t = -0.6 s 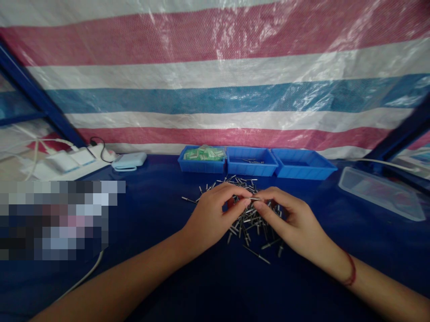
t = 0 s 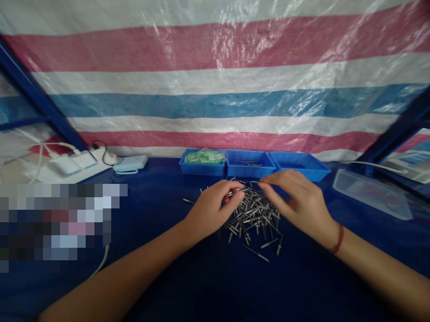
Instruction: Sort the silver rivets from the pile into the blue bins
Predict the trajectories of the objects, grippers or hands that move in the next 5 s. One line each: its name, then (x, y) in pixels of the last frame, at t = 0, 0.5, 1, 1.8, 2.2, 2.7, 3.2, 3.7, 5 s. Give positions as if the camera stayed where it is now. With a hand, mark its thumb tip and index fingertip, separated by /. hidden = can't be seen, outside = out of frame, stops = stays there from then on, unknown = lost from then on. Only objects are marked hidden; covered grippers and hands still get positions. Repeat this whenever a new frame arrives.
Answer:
silver rivet: hidden hidden hidden (258, 202) (259, 203) (259, 209) (266, 161) hidden hidden
left hand: (242, 195)/(245, 189) (233, 199)/(233, 199) (229, 196)/(227, 201) (255, 203)/(257, 206) (257, 209)/(259, 210) (256, 214)/(259, 214) (235, 193)/(238, 183) (231, 210)/(231, 208) (254, 212)/(253, 213)
right hand: (262, 186)/(260, 186) (267, 179)/(267, 173) (273, 190)/(268, 192) (261, 208)/(257, 206) (262, 209)/(257, 208) (262, 213)/(254, 209) (269, 167)/(268, 170) (263, 195)/(260, 194) (262, 212)/(254, 209)

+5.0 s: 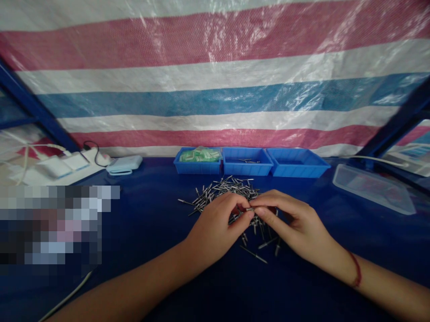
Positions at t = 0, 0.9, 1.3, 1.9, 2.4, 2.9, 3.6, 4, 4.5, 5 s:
left hand: (250, 212)/(249, 213) (238, 202)/(238, 202) (240, 211)/(240, 213) (228, 200)/(234, 198) (232, 204)/(233, 205) (230, 208)/(230, 209) (230, 207)/(228, 209) (230, 210)/(227, 213) (227, 197)/(226, 203) (253, 209)/(254, 208)
right hand: (258, 211)/(249, 209) (261, 165)/(262, 167) (266, 190)/(264, 190) (267, 189)/(265, 193) (266, 191)/(264, 195) (266, 191)/(264, 196) (266, 192)/(264, 196) (265, 193)/(263, 196) (266, 192)/(265, 197) (257, 210)/(256, 210)

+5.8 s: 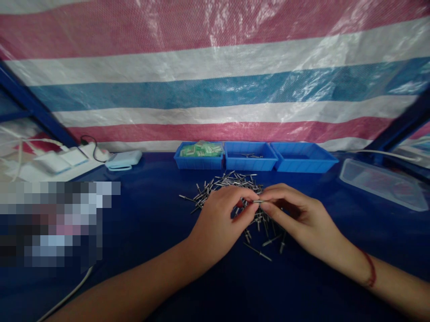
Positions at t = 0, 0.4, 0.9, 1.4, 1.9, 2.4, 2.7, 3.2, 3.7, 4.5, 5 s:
silver rivet: (258, 201) (269, 143) hidden hidden hidden hidden hidden hidden hidden hidden hidden
left hand: (254, 206)/(258, 200) (234, 191)/(239, 179) (239, 227)/(220, 188) (247, 207)/(240, 183) (245, 198)/(245, 198) (248, 199)/(249, 200) (255, 208)/(257, 205) (254, 207)/(255, 206) (255, 206)/(252, 203) (242, 202)/(246, 200) (244, 202)/(239, 201)
right hand: (263, 206)/(257, 204) (271, 147)/(269, 149) (271, 180)/(266, 176) (266, 193)/(258, 190) (266, 191)/(260, 190) (263, 206)/(258, 205) (264, 207)/(259, 207) (267, 207)/(260, 205) (264, 204)/(259, 206) (265, 188)/(261, 183) (263, 197)/(258, 195)

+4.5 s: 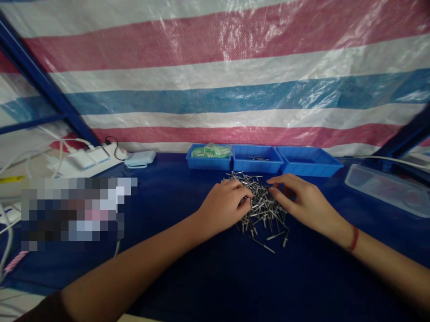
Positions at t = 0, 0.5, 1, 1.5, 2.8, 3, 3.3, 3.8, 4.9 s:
silver rivet: hidden hidden hidden hidden (266, 200) (266, 200) (267, 196) (274, 167) hidden
left hand: (248, 200)/(252, 199) (250, 201)/(245, 200) (248, 200)/(246, 202) (250, 201)/(247, 201) (268, 207)/(264, 206) (266, 205)/(265, 205) (266, 200)/(266, 197) (262, 198)/(257, 179) (248, 200)/(251, 200)
right hand: (271, 188)/(266, 184) (268, 196)/(263, 195) (267, 200)/(258, 197) (265, 201)/(258, 199) (268, 205)/(264, 200) (269, 204)/(264, 199) (268, 202)/(264, 197) (277, 176)/(268, 177) (277, 184)/(272, 186)

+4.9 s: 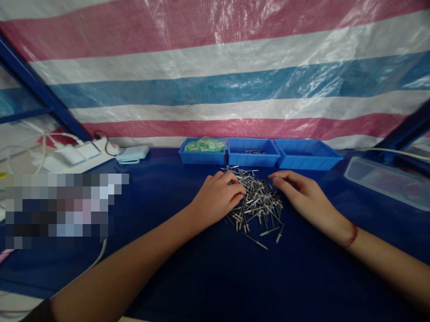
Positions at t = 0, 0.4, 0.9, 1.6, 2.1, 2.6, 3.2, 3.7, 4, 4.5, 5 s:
silver rivet: hidden hidden hidden (263, 191) (264, 195) (262, 192) (272, 164) hidden hidden hidden hidden
left hand: (242, 195)/(245, 195) (242, 197)/(240, 196) (245, 184)/(246, 186) (258, 194)/(260, 189) (261, 199)/(262, 197) (259, 195)/(263, 191) (256, 196)/(259, 182) (241, 189)/(254, 184) (232, 189)/(242, 190) (240, 190)/(243, 189) (241, 195)/(241, 196)
right hand: (272, 178)/(268, 180) (271, 180)/(267, 180) (270, 186)/(265, 185) (266, 194)/(263, 192) (266, 201)/(263, 195) (266, 197)/(264, 193) (275, 171)/(271, 170) (274, 159)/(272, 161) (278, 173)/(274, 173) (277, 177)/(273, 176) (277, 178)/(272, 178)

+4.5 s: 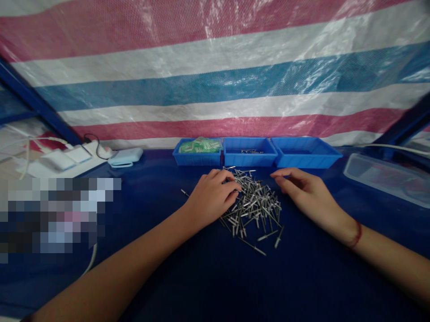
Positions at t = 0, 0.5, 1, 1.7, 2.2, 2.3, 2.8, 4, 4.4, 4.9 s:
left hand: (237, 192)/(240, 190) (238, 197)/(238, 198) (242, 189)/(243, 190) (258, 199)/(260, 196) (258, 200)/(261, 198) (256, 199)/(260, 197) (257, 200)/(260, 198) (241, 200)/(248, 201) (240, 205)/(244, 205) (240, 207)/(242, 205)
right hand: (275, 178)/(270, 177) (275, 179)/(270, 178) (271, 187)/(265, 185) (265, 206)/(255, 202) (267, 203)/(260, 201) (268, 201)/(262, 198) (270, 203)/(266, 197) (272, 176)/(268, 175) (273, 179)/(269, 180) (273, 180)/(269, 182)

